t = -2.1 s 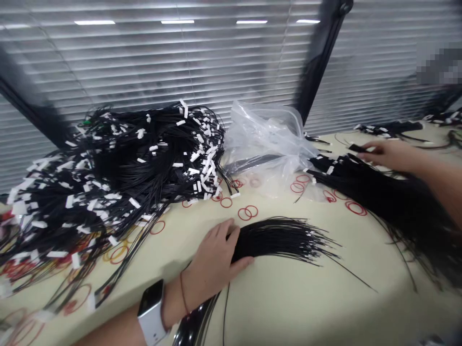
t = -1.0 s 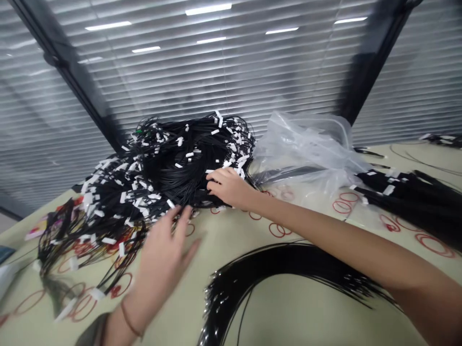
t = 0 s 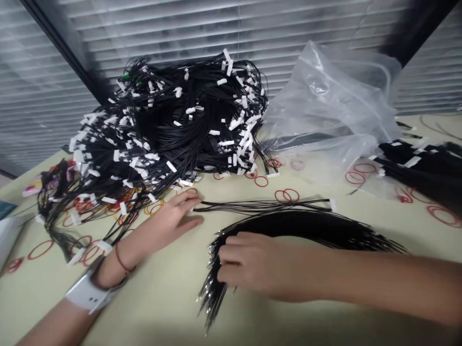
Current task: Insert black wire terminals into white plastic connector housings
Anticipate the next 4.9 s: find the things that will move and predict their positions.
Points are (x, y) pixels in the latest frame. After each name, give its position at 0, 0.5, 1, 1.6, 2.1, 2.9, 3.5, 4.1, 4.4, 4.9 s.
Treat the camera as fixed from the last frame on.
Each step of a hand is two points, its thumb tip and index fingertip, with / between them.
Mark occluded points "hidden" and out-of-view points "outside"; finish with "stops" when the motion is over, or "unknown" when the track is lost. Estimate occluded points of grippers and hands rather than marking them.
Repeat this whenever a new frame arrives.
few black wires with metal terminals: hidden (285, 238) (285, 223) (281, 222) (281, 223) (284, 223) stops
left hand: (201, 218)/(206, 200) (201, 213)/(205, 206) (207, 220)/(214, 217) (210, 224)/(215, 218) (216, 223)/(220, 220) (216, 222)/(220, 218) (217, 223)/(222, 220) stops
right hand: (240, 267)/(236, 276) (234, 251)/(226, 257) (230, 222)/(231, 227) (231, 223)/(230, 230) (232, 218)/(229, 223) (232, 219)/(235, 227) (232, 220)/(234, 229) stops

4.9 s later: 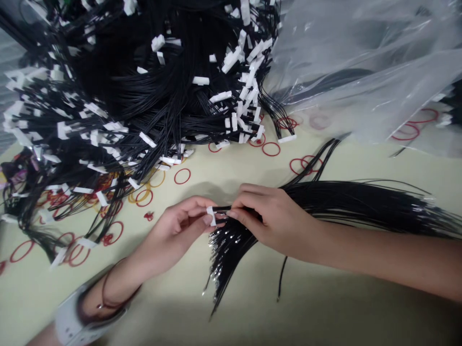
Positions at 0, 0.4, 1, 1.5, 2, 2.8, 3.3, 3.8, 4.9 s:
right hand: (233, 209)/(236, 218) (232, 215)/(235, 222) (233, 214)/(226, 214) (236, 221)/(227, 225) (237, 209)/(233, 202) (238, 212)/(236, 202) (237, 212)/(233, 202) (235, 213)/(232, 204) (236, 219)/(223, 222)

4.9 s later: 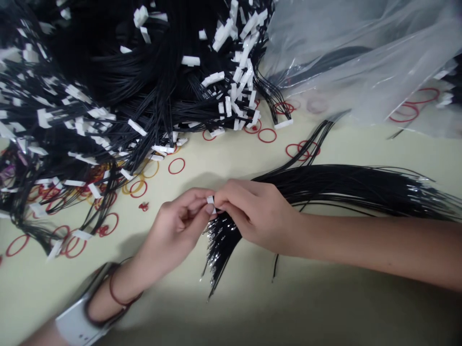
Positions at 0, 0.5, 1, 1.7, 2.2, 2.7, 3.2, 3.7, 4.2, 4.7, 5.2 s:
few black wires with metal terminals: (307, 195) (310, 192) (311, 193) hidden hidden (314, 192) (312, 181) stops
left hand: (214, 207)/(220, 202) (214, 202)/(222, 192) (215, 207)/(222, 198) (208, 198)/(211, 190) stops
right hand: (230, 205)/(217, 209) (231, 195)/(217, 189) (233, 201)/(228, 212) (246, 224)/(244, 232) (246, 244)/(240, 239) (242, 214)/(233, 226) (237, 190)/(237, 198) (238, 193)/(239, 203) stops

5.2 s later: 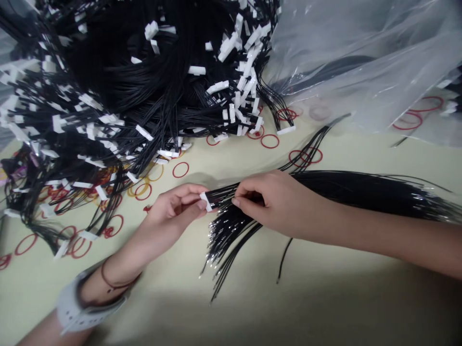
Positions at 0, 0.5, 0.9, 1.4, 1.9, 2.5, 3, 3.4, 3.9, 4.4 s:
black wire harness with white connector: (276, 171) (274, 171) (274, 169) (274, 168) (274, 168) (264, 174) (265, 176) (265, 170) stops
few black wires with metal terminals: (316, 187) (315, 187) (313, 190) (314, 190) (319, 191) (308, 211) (309, 197) (313, 190) (310, 188) (309, 188)
left hand: (212, 201)/(214, 192) (213, 204)/(215, 196) (215, 207)/(217, 198) (215, 206)/(217, 198) (208, 208)/(214, 187) (190, 205)/(208, 203) (204, 202)/(208, 201) (208, 201)/(212, 200) (208, 199)/(210, 200) (207, 200)/(211, 195)
right hand: (240, 199)/(242, 209) (236, 202)/(236, 210) (231, 204)/(231, 208) (231, 207)/(231, 212) (235, 198)/(235, 206) (242, 254)/(243, 259) (252, 232)/(237, 230) (233, 199)/(233, 205) (239, 194)/(243, 203) (238, 195)/(242, 206)

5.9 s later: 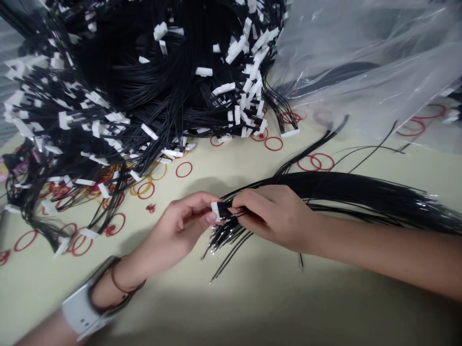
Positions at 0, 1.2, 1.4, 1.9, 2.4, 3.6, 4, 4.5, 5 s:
right hand: (239, 209)/(237, 211) (240, 208)/(238, 209) (242, 209)/(239, 210) (241, 212)/(238, 212) (241, 210)/(238, 212) (245, 202)/(238, 205) (246, 203)/(230, 200) (243, 206)/(228, 192) (244, 207)/(228, 191)

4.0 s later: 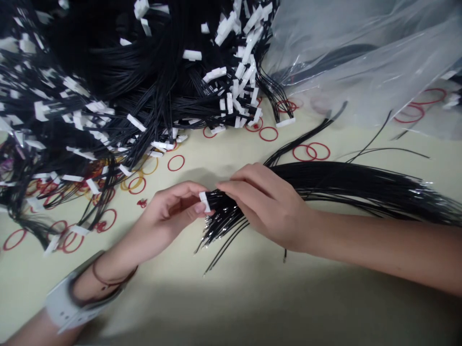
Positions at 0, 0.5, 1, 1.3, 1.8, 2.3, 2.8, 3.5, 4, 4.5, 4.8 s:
few black wires with metal terminals: (310, 185) (312, 186) (312, 186) (313, 186) (315, 187) (318, 181) (319, 180) (309, 198) (311, 191) (314, 180) (315, 178)
left hand: (208, 204)/(215, 198) (210, 205)/(217, 196) (210, 205)/(215, 199) (210, 206)/(215, 202) (212, 212)/(219, 206) (210, 201)/(214, 197) (208, 202)/(213, 196) (208, 199)/(212, 194) (205, 198)/(209, 192) stops
right hand: (236, 195)/(220, 192) (233, 198)/(217, 184) (234, 199)/(217, 182) (233, 201)/(219, 185) (231, 204)/(214, 193) (243, 186)/(238, 193) (234, 195)/(232, 200) (250, 237)/(237, 232) (234, 225)/(240, 234) (239, 189)/(239, 199) (243, 184)/(246, 195)

